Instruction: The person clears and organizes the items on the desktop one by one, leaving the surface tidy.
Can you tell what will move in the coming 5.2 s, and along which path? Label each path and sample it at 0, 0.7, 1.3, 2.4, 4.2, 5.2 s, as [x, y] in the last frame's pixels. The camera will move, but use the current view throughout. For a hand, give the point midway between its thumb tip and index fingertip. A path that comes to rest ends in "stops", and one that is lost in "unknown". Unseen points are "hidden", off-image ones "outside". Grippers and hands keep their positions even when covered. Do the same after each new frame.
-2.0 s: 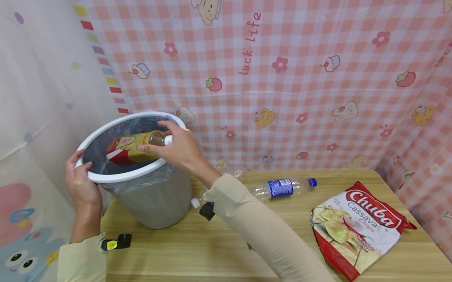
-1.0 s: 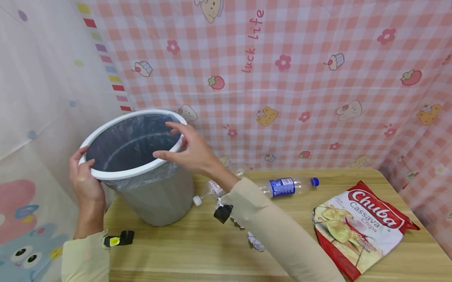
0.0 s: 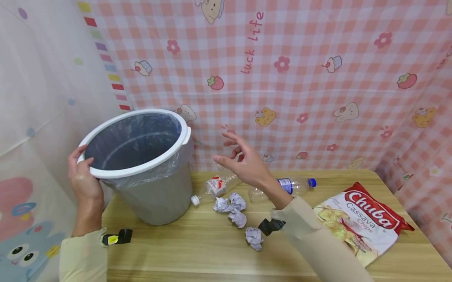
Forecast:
red and white Chuba cassava chips bag: [360, 227] [360, 227] [360, 227] [360, 227] hidden [348, 216]
right hand: [217, 144] [263, 154] [303, 168] [360, 208] unknown

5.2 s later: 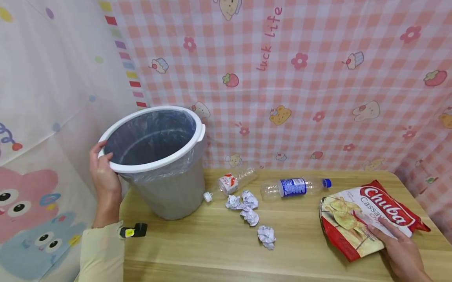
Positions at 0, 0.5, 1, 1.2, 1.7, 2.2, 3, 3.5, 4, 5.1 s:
red and white Chuba cassava chips bag: [367, 219] [369, 222] [372, 222] [373, 223] [375, 219] [369, 211] [363, 204] [361, 201] [357, 201] [339, 191]

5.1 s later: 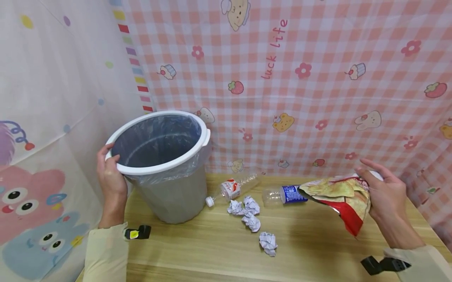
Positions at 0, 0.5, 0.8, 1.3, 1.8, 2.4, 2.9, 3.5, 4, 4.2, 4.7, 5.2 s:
red and white Chuba cassava chips bag: [342, 197] [332, 192] [326, 189] [316, 184] [306, 180] [288, 168] [274, 159] [253, 148] [231, 137] [218, 135] [184, 148] [175, 161]
right hand: [351, 160] [341, 153] [336, 149] [326, 143] [316, 140] [301, 126] [288, 115] [270, 96] [249, 78] [239, 75] [202, 84] [183, 104]

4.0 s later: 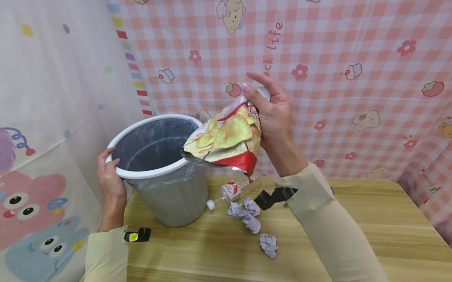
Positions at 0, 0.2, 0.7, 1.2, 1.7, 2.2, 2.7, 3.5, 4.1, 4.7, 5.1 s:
red and white Chuba cassava chips bag: [227, 139] [215, 138] [182, 150] [173, 164] [172, 165] [167, 163] [164, 159] [156, 161] stops
right hand: [245, 81] [234, 78] [198, 88] [181, 107] [176, 119] [171, 128] [170, 133] [173, 132] [173, 130] [180, 134] [197, 141]

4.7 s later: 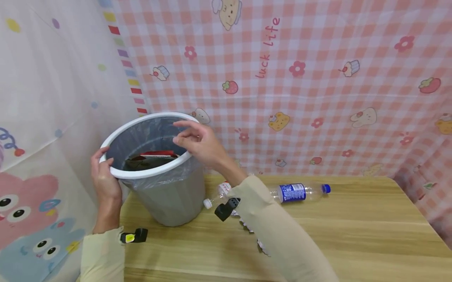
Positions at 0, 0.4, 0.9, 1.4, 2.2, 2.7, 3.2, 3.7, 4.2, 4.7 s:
crumpled white paper ball: [262, 247] [262, 247] [262, 247] [262, 247] [262, 247] [262, 247] [262, 247] [262, 247] [270, 245] [271, 246]
right hand: [176, 133] [193, 140] [219, 153] [245, 169] [267, 210] [263, 225] [262, 230] [263, 232] [263, 234] [263, 237]

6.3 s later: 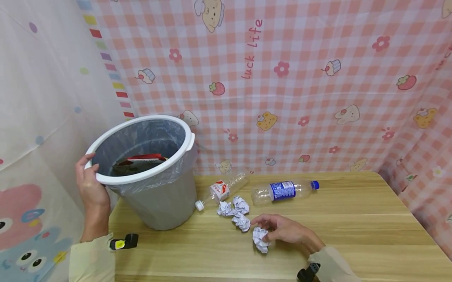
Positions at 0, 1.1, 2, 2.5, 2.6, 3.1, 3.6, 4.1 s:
crumpled white paper ball: [261, 240] [260, 220] [256, 199] [254, 187] [252, 184] [243, 173] [237, 162] [225, 148]
right hand: [254, 227] [255, 209] [252, 189] [250, 177] [249, 175] [241, 164] [235, 152] [225, 139]

